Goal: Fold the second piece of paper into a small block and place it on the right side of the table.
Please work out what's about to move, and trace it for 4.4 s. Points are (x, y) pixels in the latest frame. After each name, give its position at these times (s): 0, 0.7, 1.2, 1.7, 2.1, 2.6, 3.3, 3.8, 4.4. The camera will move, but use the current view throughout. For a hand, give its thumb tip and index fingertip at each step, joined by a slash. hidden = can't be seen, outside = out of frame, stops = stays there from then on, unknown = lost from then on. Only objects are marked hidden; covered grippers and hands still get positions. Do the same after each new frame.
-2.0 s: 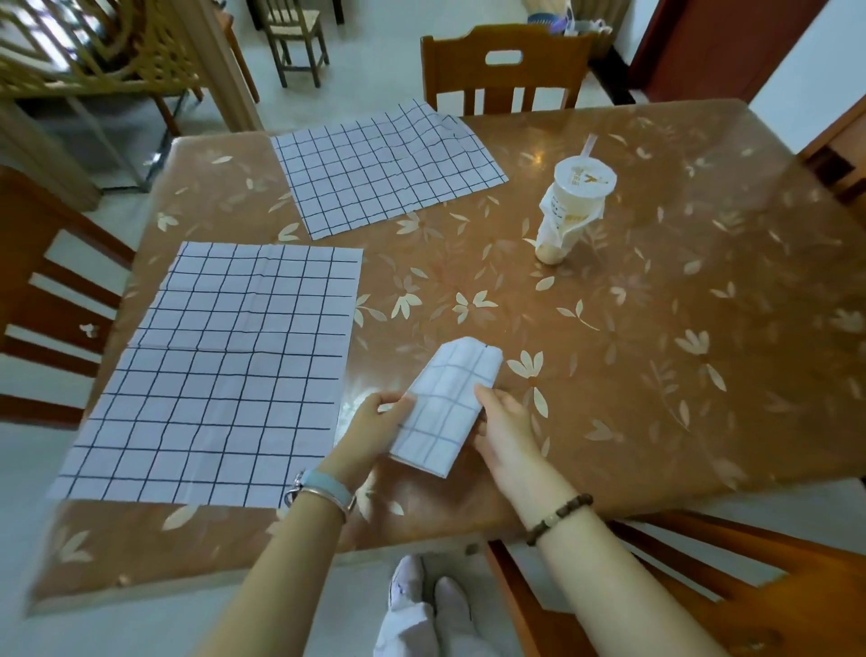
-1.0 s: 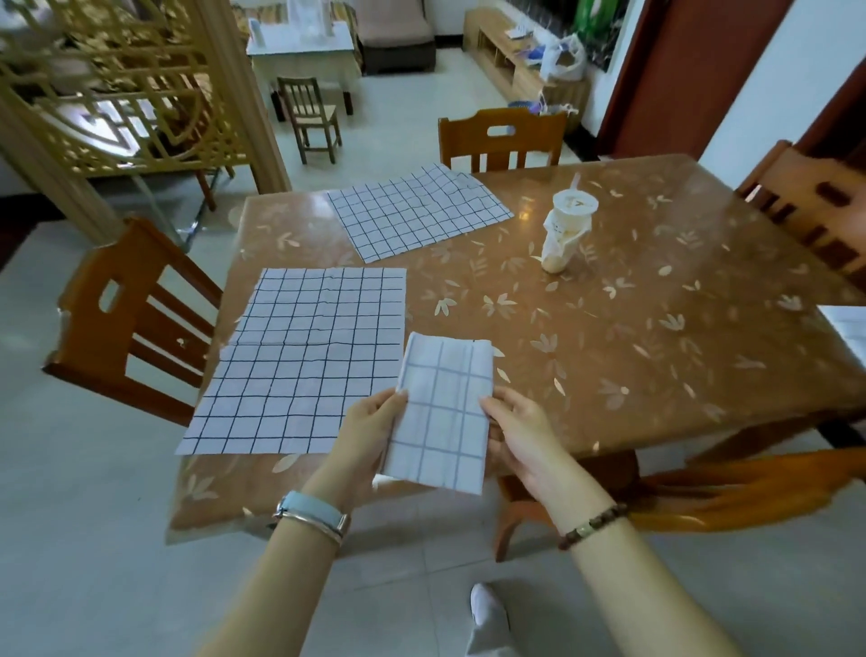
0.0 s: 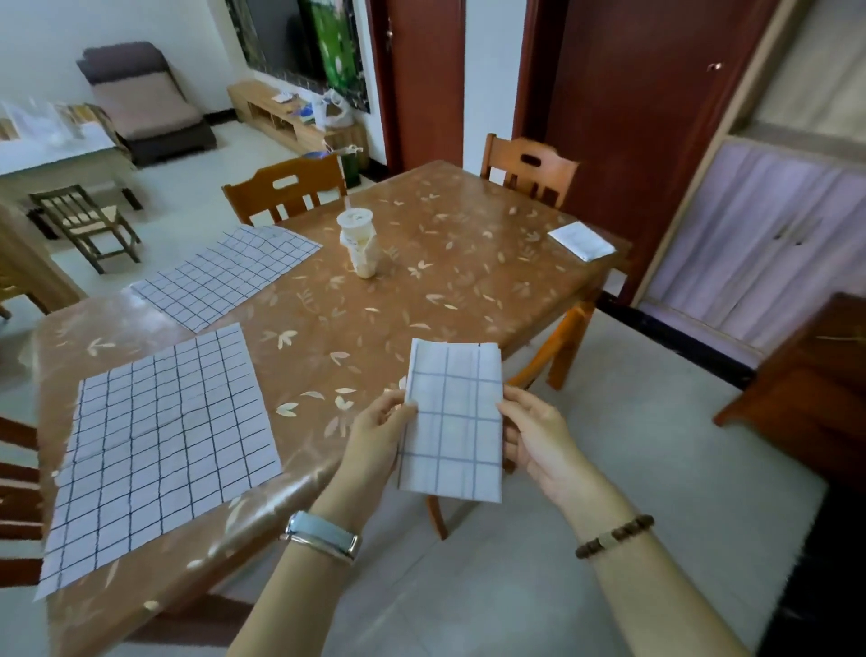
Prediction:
white grid-patterned paper: (453, 420) (716, 449) (762, 410) (719, 310) (681, 278) (650, 253) (621, 251) (580, 249) (561, 260)
left hand: (413, 406)/(424, 401) (678, 425)/(685, 420) (730, 383)/(731, 376) (689, 289)/(692, 285) (651, 265)/(654, 261) (624, 246)/(626, 240) (603, 248)/(601, 244) (563, 248)/(562, 248) (548, 266)/(546, 262)
right hand: (495, 399)/(487, 388) (779, 432)/(755, 421) (821, 395)/(809, 386) (766, 291)/(755, 286) (719, 258)/(710, 253) (679, 230)/(670, 228) (640, 232)/(633, 230) (594, 228)/(592, 225) (568, 237)/(562, 239)

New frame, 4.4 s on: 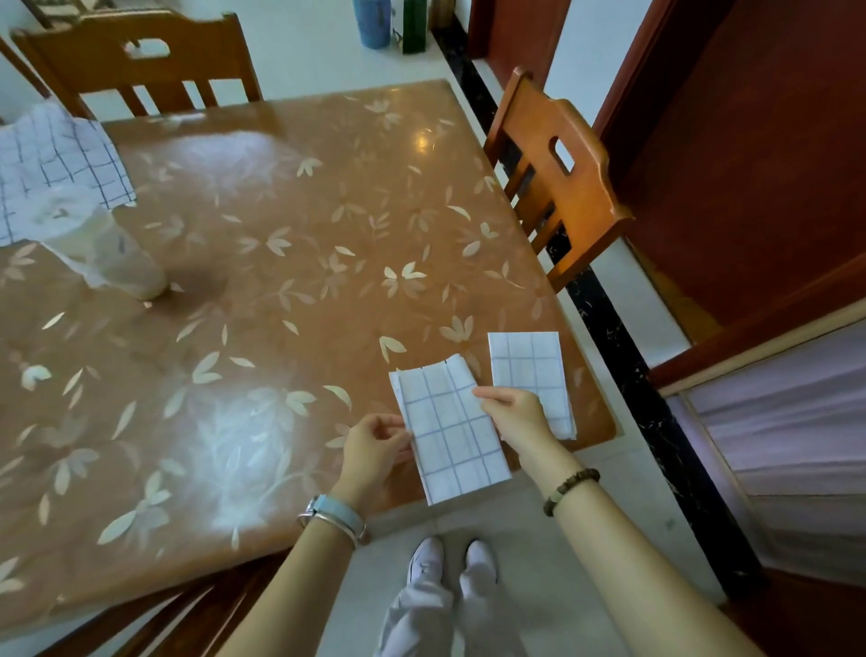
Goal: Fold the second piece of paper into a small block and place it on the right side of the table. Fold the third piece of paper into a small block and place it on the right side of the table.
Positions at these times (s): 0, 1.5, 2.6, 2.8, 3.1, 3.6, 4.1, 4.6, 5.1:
left hand: (407, 437)/(405, 431) (412, 265)/(433, 249) (758, 271)/(748, 260) (775, 248)/(777, 235) (788, 180)/(788, 174) (727, 76)/(731, 76) (674, 40)/(676, 41) outside outside
right hand: (482, 396)/(472, 389) (693, 280)/(646, 262) outside outside outside outside outside/(838, 37) outside outside

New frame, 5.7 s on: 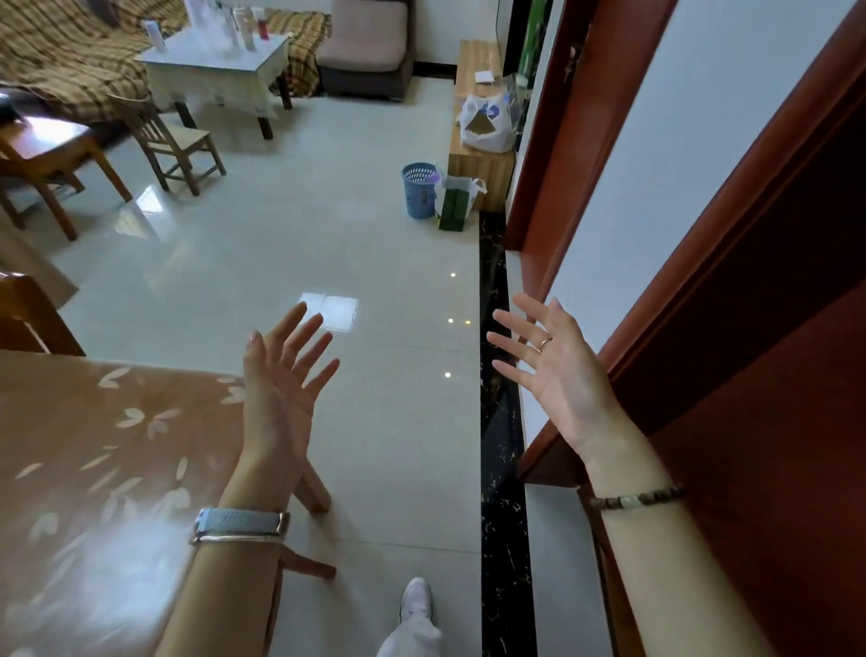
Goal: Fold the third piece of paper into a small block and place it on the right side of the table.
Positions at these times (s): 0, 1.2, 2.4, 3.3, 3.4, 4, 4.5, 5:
left hand: (258, 330)/(306, 305) (221, 186)/(242, 175) (63, 133)/(84, 127) outside outside outside outside outside
right hand: (547, 300)/(511, 294) (415, 127)/(392, 136) (236, 68)/(224, 81) (120, 52)/(107, 69) (107, 47)/(94, 65) (25, 42)/(11, 60) outside outside

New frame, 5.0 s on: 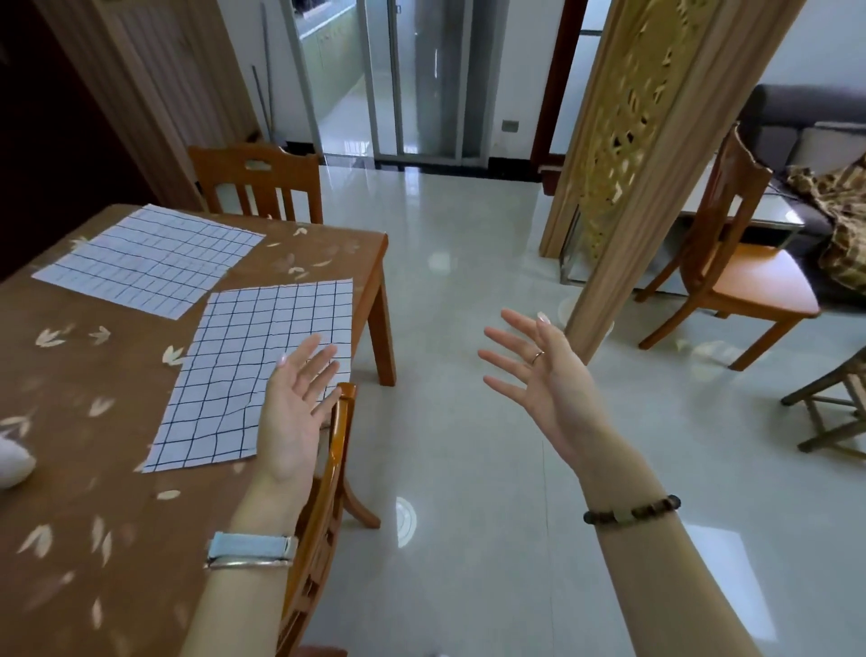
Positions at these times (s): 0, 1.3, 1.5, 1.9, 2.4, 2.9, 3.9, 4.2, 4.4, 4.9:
white grid-patterned paper: (250, 368) (250, 368) (250, 368) (250, 368) (250, 368) (250, 368) (250, 368) (250, 368) (276, 361) (275, 358)
left hand: (283, 358)/(321, 336) (295, 272)/(305, 258) (288, 245)/(296, 234) (256, 205)/(262, 196) (227, 250)/(227, 244) (308, 271)/(290, 268) (350, 279)/(332, 277) (344, 278)/(331, 278) (342, 273)/(328, 276) (331, 283)/(323, 278)
right hand: (537, 316)/(501, 314) (429, 192)/(407, 203) (410, 177)/(388, 186) (368, 148)/(349, 159) (319, 170)/(307, 185) (316, 214)/(314, 226) (324, 251)/(322, 259) (338, 255)/(345, 264) (336, 262)/(337, 262) (320, 265)/(323, 269)

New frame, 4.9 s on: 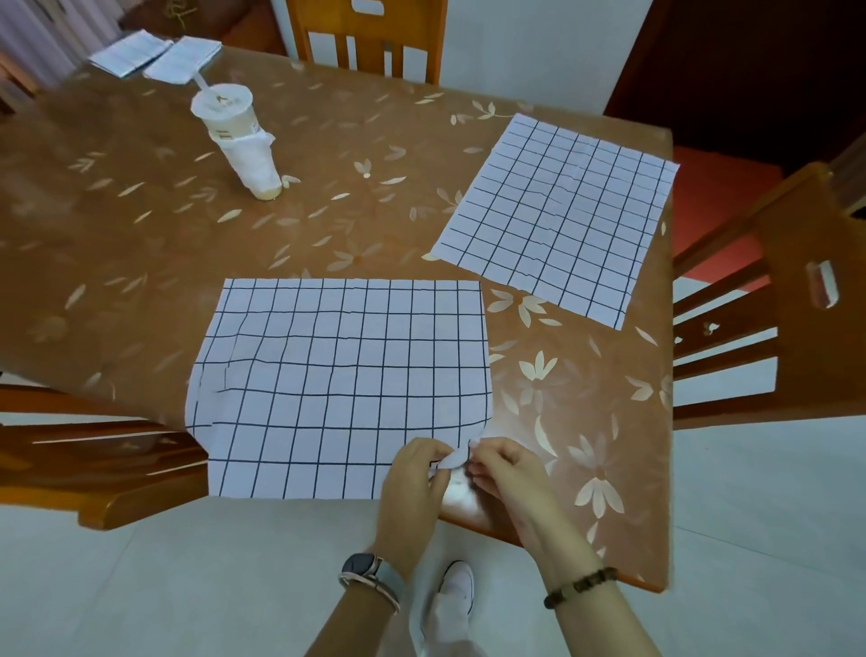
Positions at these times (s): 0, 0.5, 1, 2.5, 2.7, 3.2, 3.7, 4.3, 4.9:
white grid-patterned paper: (344, 386) (363, 401) (395, 368) (398, 308) (399, 332) (413, 348) (411, 374) (414, 374) (406, 386)
left hand: (441, 468)/(452, 454) (439, 397)/(435, 396) (425, 299)/(425, 310) (282, 314)/(277, 333) (284, 362)/(266, 384) (288, 423)/(297, 415) (272, 400)/(293, 376) (318, 359)/(296, 342) (297, 414)/(269, 398)
right hand: (473, 448)/(468, 453) (521, 405)/(527, 332) (522, 322)/(526, 313) (417, 331)/(434, 335) (408, 376)/(423, 381) (407, 450)/(421, 445) (448, 374)/(453, 361) (498, 365)/(511, 355) (503, 435)/(514, 418)

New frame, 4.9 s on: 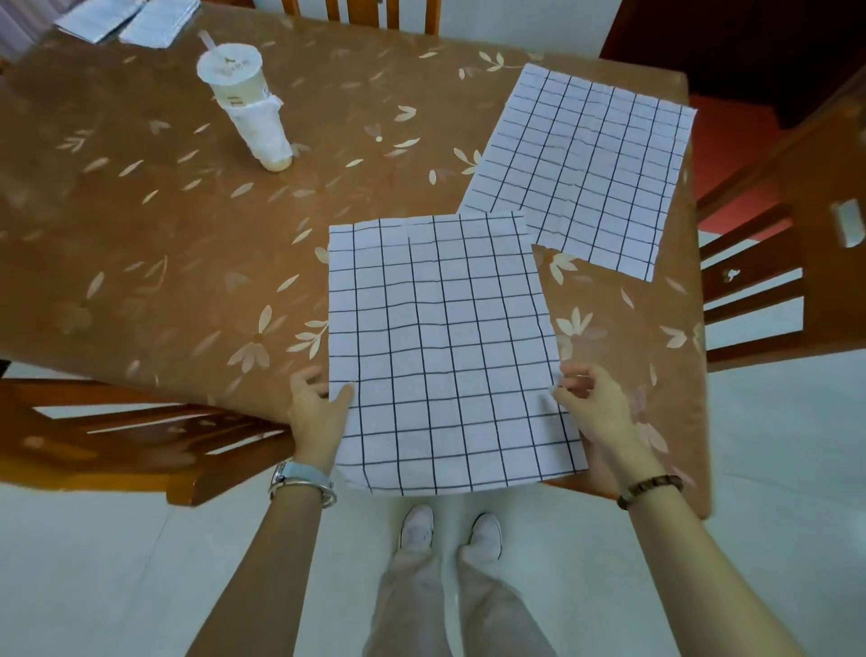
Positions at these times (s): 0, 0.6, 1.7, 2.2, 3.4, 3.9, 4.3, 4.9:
white grid-patterned paper: (444, 350) (447, 357) (444, 341) (440, 327) (424, 299) (424, 300) (419, 291) (424, 303)
left hand: (352, 382)/(321, 369) (350, 451)/(356, 444) (360, 392)/(353, 374) (339, 330)/(339, 325) (320, 261)/(320, 274) (316, 268)/(313, 276) (371, 269)/(377, 255) (422, 312)/(410, 280)
right hand: (553, 388)/(561, 371) (509, 504)/(484, 441) (560, 415)/(580, 416) (545, 309)/(552, 306) (501, 238)/(515, 252) (498, 235)/(508, 242) (474, 244)/(473, 226) (447, 303)/(454, 271)

